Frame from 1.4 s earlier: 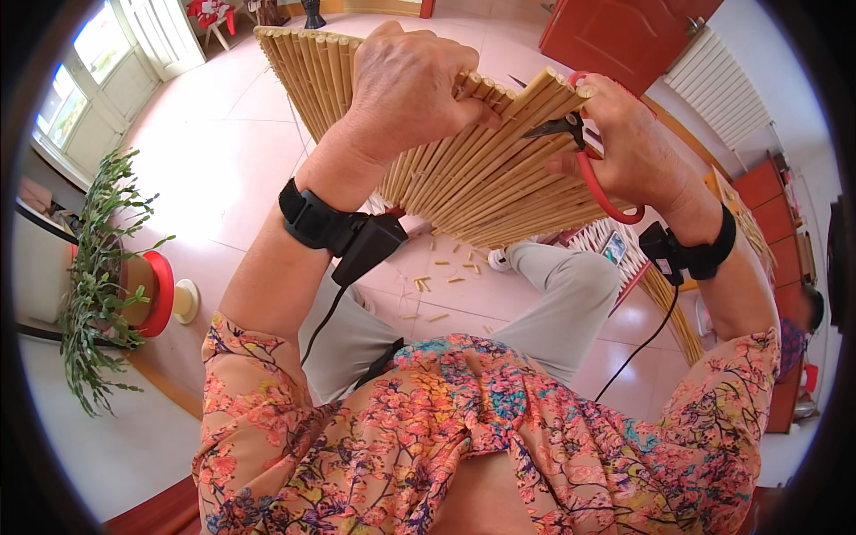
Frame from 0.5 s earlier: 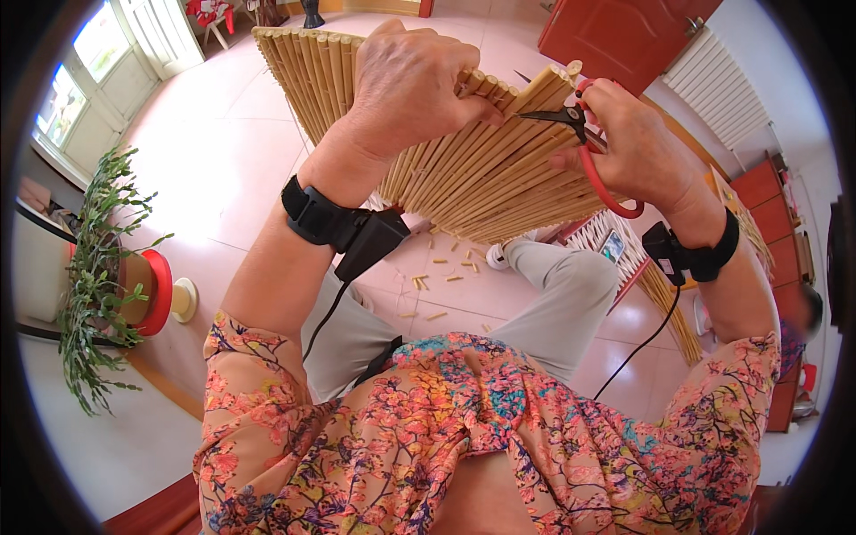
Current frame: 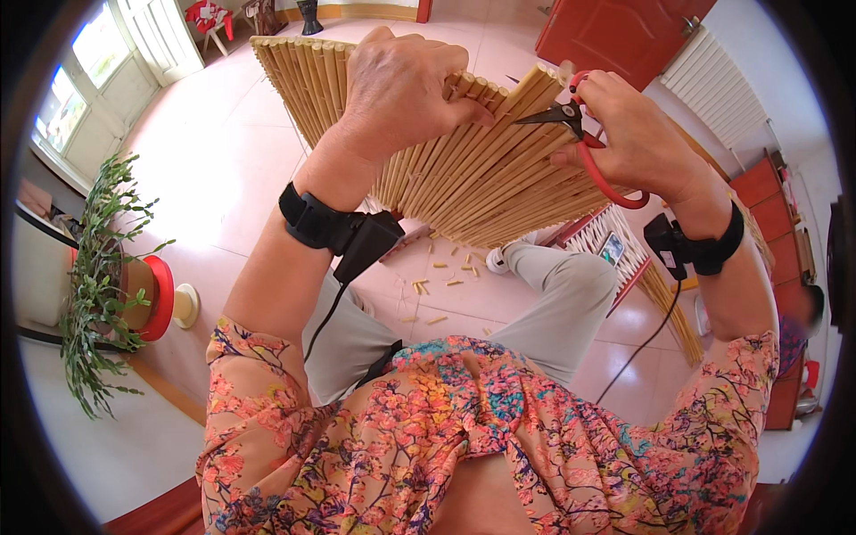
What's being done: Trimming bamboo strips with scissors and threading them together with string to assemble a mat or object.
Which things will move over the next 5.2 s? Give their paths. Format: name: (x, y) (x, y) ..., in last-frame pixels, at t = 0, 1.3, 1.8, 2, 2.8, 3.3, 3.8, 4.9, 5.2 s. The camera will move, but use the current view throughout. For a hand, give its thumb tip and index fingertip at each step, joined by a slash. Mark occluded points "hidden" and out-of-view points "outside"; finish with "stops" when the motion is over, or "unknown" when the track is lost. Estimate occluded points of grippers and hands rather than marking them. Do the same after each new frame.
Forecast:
right hand: (559, 154)/(580, 105) (549, 165)/(587, 130) (548, 160)/(572, 111) (556, 147)/(583, 101) (556, 145)/(575, 90) (547, 160)/(584, 126) (537, 160)/(576, 116) (541, 150)/(571, 99) (554, 151)/(581, 106)

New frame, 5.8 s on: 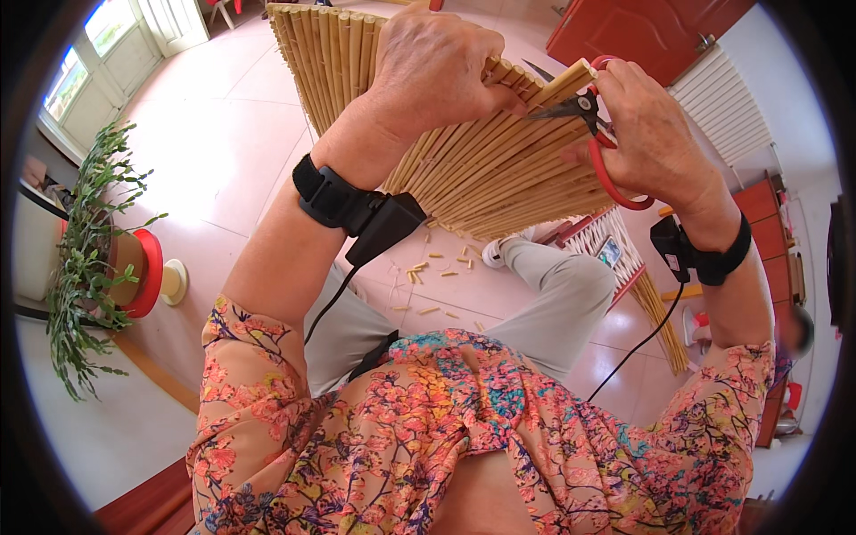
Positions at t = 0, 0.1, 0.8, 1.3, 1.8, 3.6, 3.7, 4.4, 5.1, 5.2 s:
bamboo strip mat: (472, 146) (473, 146) (473, 146) (471, 147) (474, 149) (478, 152) (475, 153) (483, 149) (410, 142) (399, 150)
red-handled scissors: (594, 114) (594, 114) (593, 118) (595, 123) (590, 120) (589, 130) (587, 128) (630, 120) (610, 240) (607, 245)
left hand: (508, 92)/(475, 71) (510, 94)/(477, 74) (517, 108)/(490, 67) (518, 108)/(486, 66) (522, 113)/(489, 72) (509, 117)/(488, 57) (510, 116)/(488, 55) (489, 110)/(478, 63) (389, 141)/(388, 126) (378, 153)/(378, 141)
right hand: (574, 140)/(599, 87) (571, 139)/(599, 87) (566, 146)/(601, 106) (571, 149)/(606, 120) (565, 153)/(598, 109) (570, 161)/(595, 126) (569, 157)/(599, 127) (603, 100)/(623, 129) (597, 228)/(599, 244) (596, 233)/(597, 248)

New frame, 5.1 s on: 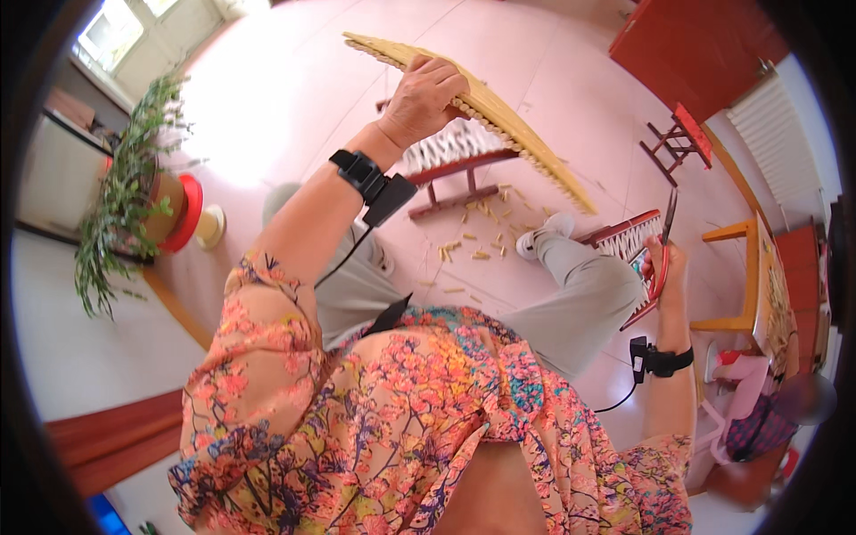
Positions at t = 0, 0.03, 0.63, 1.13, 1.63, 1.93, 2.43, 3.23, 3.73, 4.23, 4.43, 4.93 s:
bamboo strip mat: (484, 107) (473, 113) (461, 162) (444, 149) (459, 132) (488, 123) (502, 150) (504, 154) (507, 151) (507, 146) (501, 148) (527, 147)
red-handled scissors: (663, 249) (660, 253) (647, 280) (651, 290) (632, 300) (638, 313) (651, 324) stops
left hand: (463, 103)/(465, 88) (450, 113)/(453, 101) (383, 172)/(367, 146) (381, 174)/(384, 166) (372, 150)/(368, 137) (408, 116)/(401, 111) (388, 140)/(399, 152) (396, 149)/(403, 161) (390, 171)/(409, 176) (428, 175)/(405, 162) (468, 172)/(445, 139) (518, 180)/(492, 144)
right hand: (653, 233)/(652, 250) (651, 239)/(649, 254) (630, 272)/(632, 274) (635, 274)/(642, 277) (619, 296)/(638, 303) (622, 309)/(641, 312) (636, 322)/(654, 321) (643, 323)/(660, 328) (647, 314)/(664, 319) (643, 314)/(661, 317) (643, 316)/(660, 319) (642, 322)/(659, 324)

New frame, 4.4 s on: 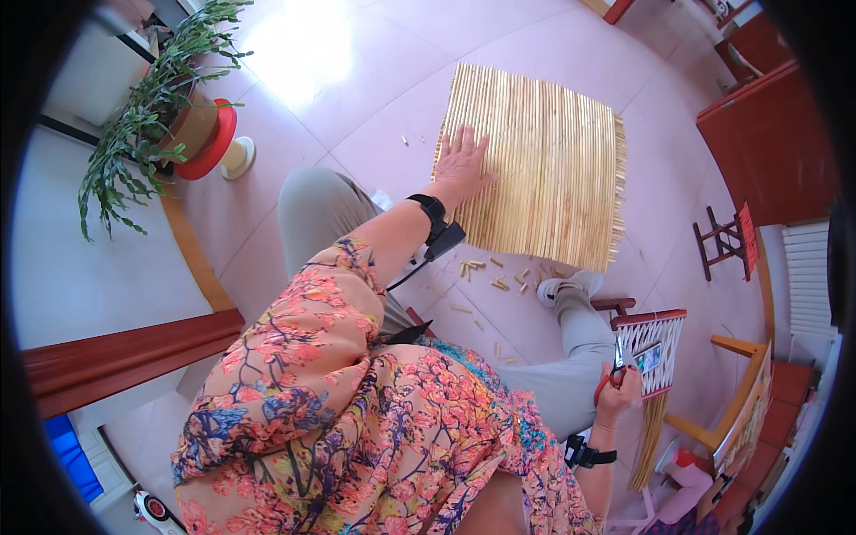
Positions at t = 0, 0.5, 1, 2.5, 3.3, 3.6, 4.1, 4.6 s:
bamboo strip mat: (532, 160) (557, 169) (555, 175) (549, 178) (550, 194) (534, 180) (529, 187) (527, 168)
red-handled scissors: (617, 370) (617, 376) (612, 376) (611, 357) (570, 296) (599, 267) (594, 273) (622, 275)
left hand: (492, 171)/(481, 131) (536, 197)/(525, 154) (515, 187)/(510, 153) (484, 244)/(481, 253) (472, 119)/(449, 111) (437, 117)/(415, 135) (421, 118)/(413, 143) (431, 124)/(416, 131)
right hand: (607, 363)/(622, 372) (605, 368)/(619, 376) (602, 368)/(616, 377) (604, 349)/(619, 359) (588, 272)/(576, 279) (600, 246)/(588, 261) (599, 253)/(585, 266) (623, 259)/(607, 268)

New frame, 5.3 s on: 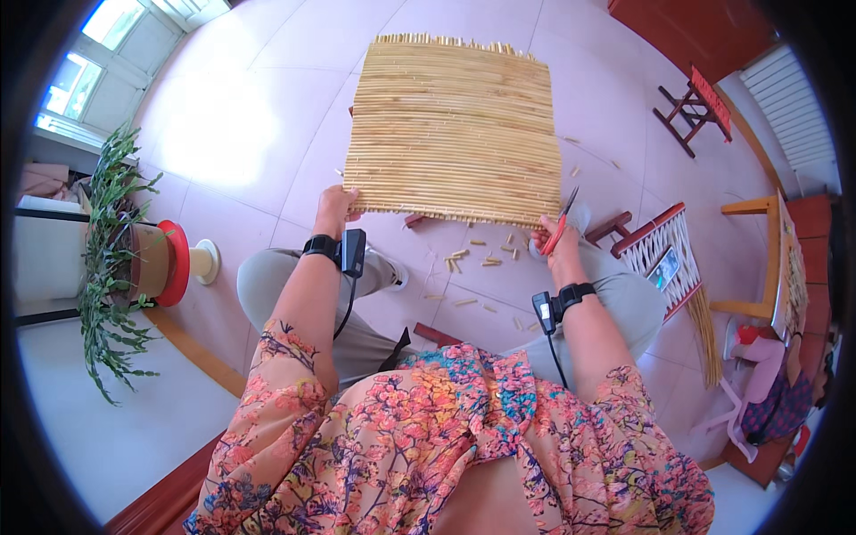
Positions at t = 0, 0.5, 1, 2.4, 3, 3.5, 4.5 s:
bamboo strip mat: (455, 127) (449, 128) (462, 133) (465, 157) (456, 139) (455, 144) (449, 148)
red-handled scissors: (560, 222) (564, 226) (630, 228) (564, 225) (552, 218) (553, 222) (546, 226)
left hand: (355, 188)/(357, 191) (363, 196)/(363, 197) (374, 194)/(376, 197) (376, 187)/(383, 190) (372, 192)/(381, 196) (376, 198)/(382, 198) (358, 186)/(364, 188)
right hand: (541, 215)/(541, 219) (548, 214)/(548, 215) (619, 203)/(610, 207) (555, 204)/(551, 203) (545, 206)/(541, 205) (539, 205)/(541, 202) (532, 207)/(529, 205)

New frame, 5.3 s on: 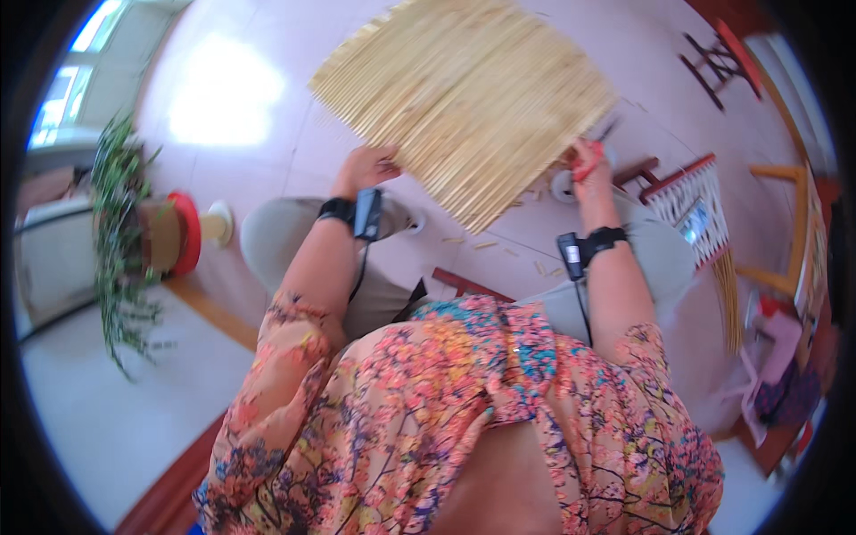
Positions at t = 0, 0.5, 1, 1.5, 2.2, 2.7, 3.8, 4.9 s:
bamboo strip mat: (461, 96) (473, 107) (477, 88) (465, 103) (448, 85) (394, 70) (362, 135) (367, 139)
red-handled scissors: (594, 148) (582, 159) (610, 143) (580, 153) (585, 136) (535, 140) (495, 171) (508, 156)
left hand: (400, 131)/(407, 132) (388, 121)/(395, 120) (378, 107)/(385, 103) (375, 131)/(381, 126) (366, 144)/(372, 128) (317, 168)/(319, 143) (319, 246)/(313, 219) (326, 256)/(319, 226)
right hand: (584, 141)/(587, 138) (561, 149)/(562, 145) (581, 129)/(584, 127) (557, 142)/(555, 137) (583, 121)/(557, 126) (533, 121)/(497, 121) (477, 154)/(470, 163) (493, 141)/(474, 157)

